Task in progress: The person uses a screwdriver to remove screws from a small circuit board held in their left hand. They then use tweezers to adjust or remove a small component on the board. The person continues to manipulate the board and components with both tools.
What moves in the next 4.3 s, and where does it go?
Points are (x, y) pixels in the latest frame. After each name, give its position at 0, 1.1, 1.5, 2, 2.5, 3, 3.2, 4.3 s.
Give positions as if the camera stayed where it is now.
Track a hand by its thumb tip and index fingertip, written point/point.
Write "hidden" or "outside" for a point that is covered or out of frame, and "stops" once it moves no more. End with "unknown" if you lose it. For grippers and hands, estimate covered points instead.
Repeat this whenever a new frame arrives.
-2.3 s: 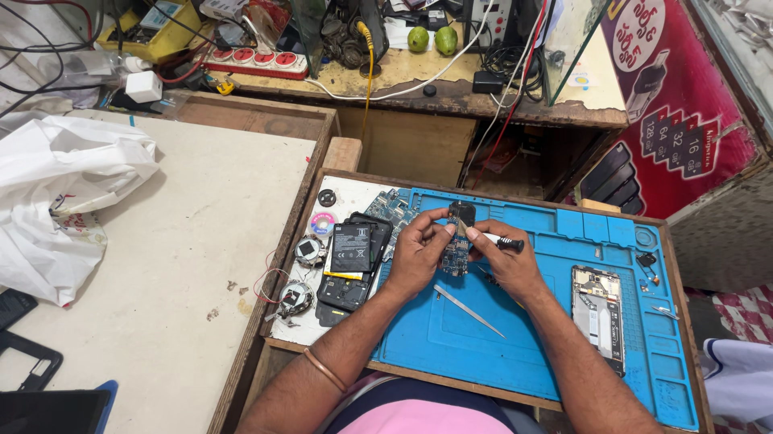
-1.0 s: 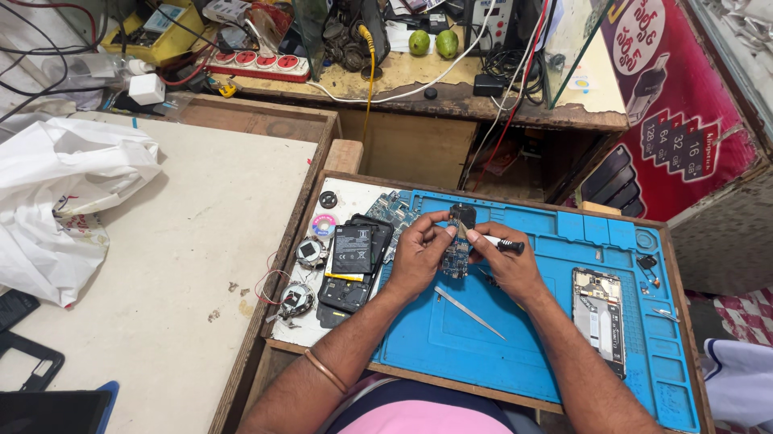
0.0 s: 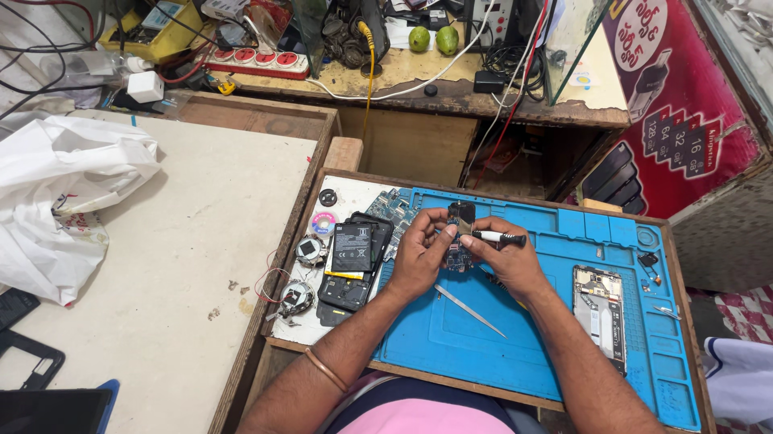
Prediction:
small blue phone circuit board with black end: (459, 239) (460, 237) (458, 236) (457, 236) (457, 235) (455, 235) (456, 235) (446, 229)
white and black screwdriver: (493, 236) (497, 240) (510, 230) (512, 230) (513, 228) (511, 228) (511, 229) (486, 243)
left hand: (451, 230)/(452, 218) (452, 230)/(450, 218) (450, 229)/(449, 218) (448, 227)/(447, 217) (447, 228)/(447, 218) (447, 227)/(447, 217) (447, 227)/(447, 217) (435, 219)/(435, 209)
right hand: (465, 241)/(465, 234) (474, 235)/(472, 234) (495, 217)/(484, 224) (496, 215)/(486, 222) (497, 214)/(487, 220) (496, 214)/(486, 221) (496, 215)/(486, 221) (465, 235)/(459, 235)

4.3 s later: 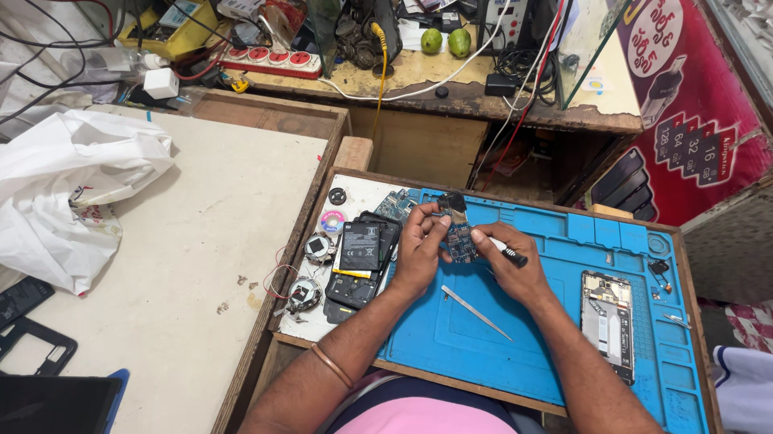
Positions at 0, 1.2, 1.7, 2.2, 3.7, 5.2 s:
left hand: (446, 219)/(446, 209) (447, 218)/(448, 209) (447, 220)/(450, 211) (452, 221)/(452, 209) (460, 229)/(461, 219) (455, 225)/(453, 214)

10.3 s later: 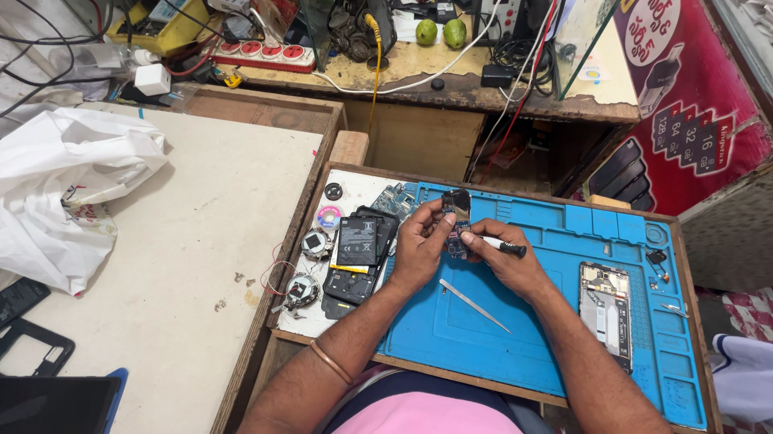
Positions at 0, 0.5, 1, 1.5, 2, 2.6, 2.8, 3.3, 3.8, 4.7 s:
white and black screwdriver: (494, 242) (504, 223) (511, 240) (518, 240) (517, 242) (514, 244) (521, 241) (516, 244) stops
left hand: (451, 218)/(455, 203) (436, 208)/(440, 195) (445, 212)/(441, 192) (447, 215)/(446, 196) stops
right hand: (466, 237)/(461, 241) (491, 222)/(483, 213) (492, 234)/(485, 225) (498, 235)/(491, 230) (498, 238)/(490, 233) (495, 241)/(486, 236) (500, 238)/(491, 233) (497, 242)/(487, 238) (490, 247)/(480, 242) (494, 242)/(485, 236)

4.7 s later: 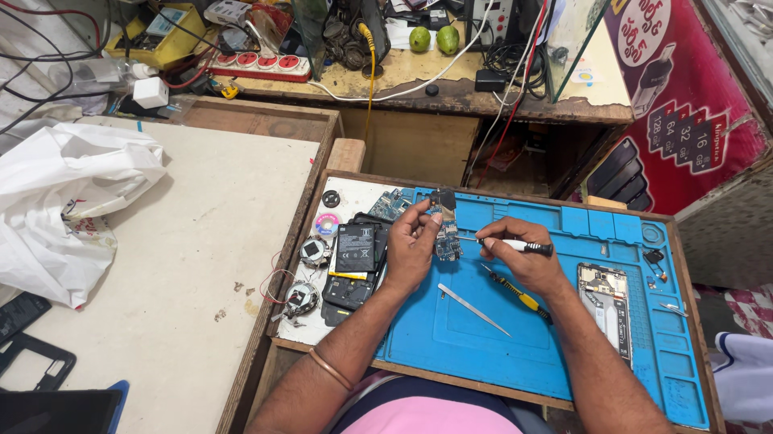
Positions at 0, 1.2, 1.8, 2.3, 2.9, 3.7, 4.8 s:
small blue phone circuit board with black end: (446, 225) (443, 223) (443, 218) (440, 215) (435, 260) (433, 258) (440, 265)
white and black screwdriver: (508, 244) (509, 243) (505, 240) (512, 243) (511, 252) (504, 297) (491, 300)
left hand: (439, 218)/(437, 201) (434, 215)/(431, 201) (434, 212)/(430, 197) (428, 215)/(421, 207) (426, 254)/(417, 231) (423, 262)/(410, 231) (434, 270)/(419, 251)
right hand: (489, 242)/(480, 237) (487, 241)/(481, 234) (487, 239)/(486, 230) (492, 239)/(492, 234) (491, 256)/(485, 253) (489, 291)/(490, 280) (476, 294)/(478, 280)

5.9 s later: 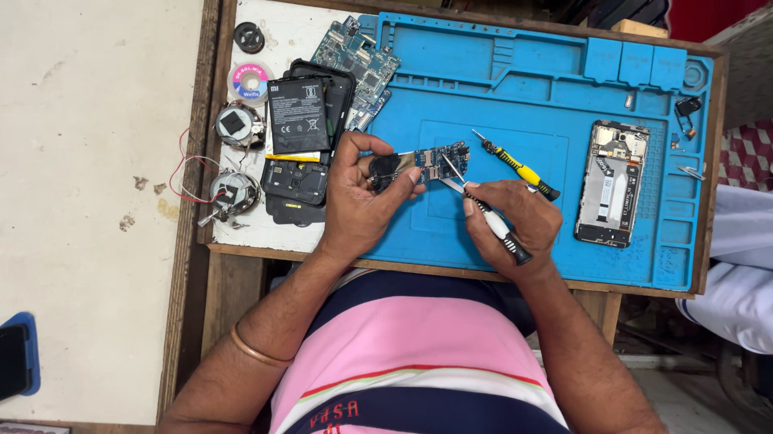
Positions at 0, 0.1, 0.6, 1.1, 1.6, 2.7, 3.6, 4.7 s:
small blue phone circuit board with black end: (419, 165) (419, 163) (416, 158) (421, 168) (420, 165) (441, 202) (445, 187) (449, 186)
white and black screwdriver: (489, 215) (488, 223) (505, 217) (508, 196) (486, 228) (493, 228) (516, 207) (525, 205)
left hand: (412, 172)/(388, 151) (413, 170)/(387, 148) (408, 166)/(385, 137) (411, 171)/(387, 133) (413, 164)/(387, 110) (436, 214)/(434, 182) (429, 198)/(426, 184) (434, 200)/(429, 184)
right hand: (469, 202)/(476, 190) (467, 209)/(470, 201) (484, 201)/(488, 191) (478, 188)/(483, 169) (456, 216)/(456, 205) (462, 216)/(460, 208) (486, 195)/(479, 186) (492, 186)/(483, 185)

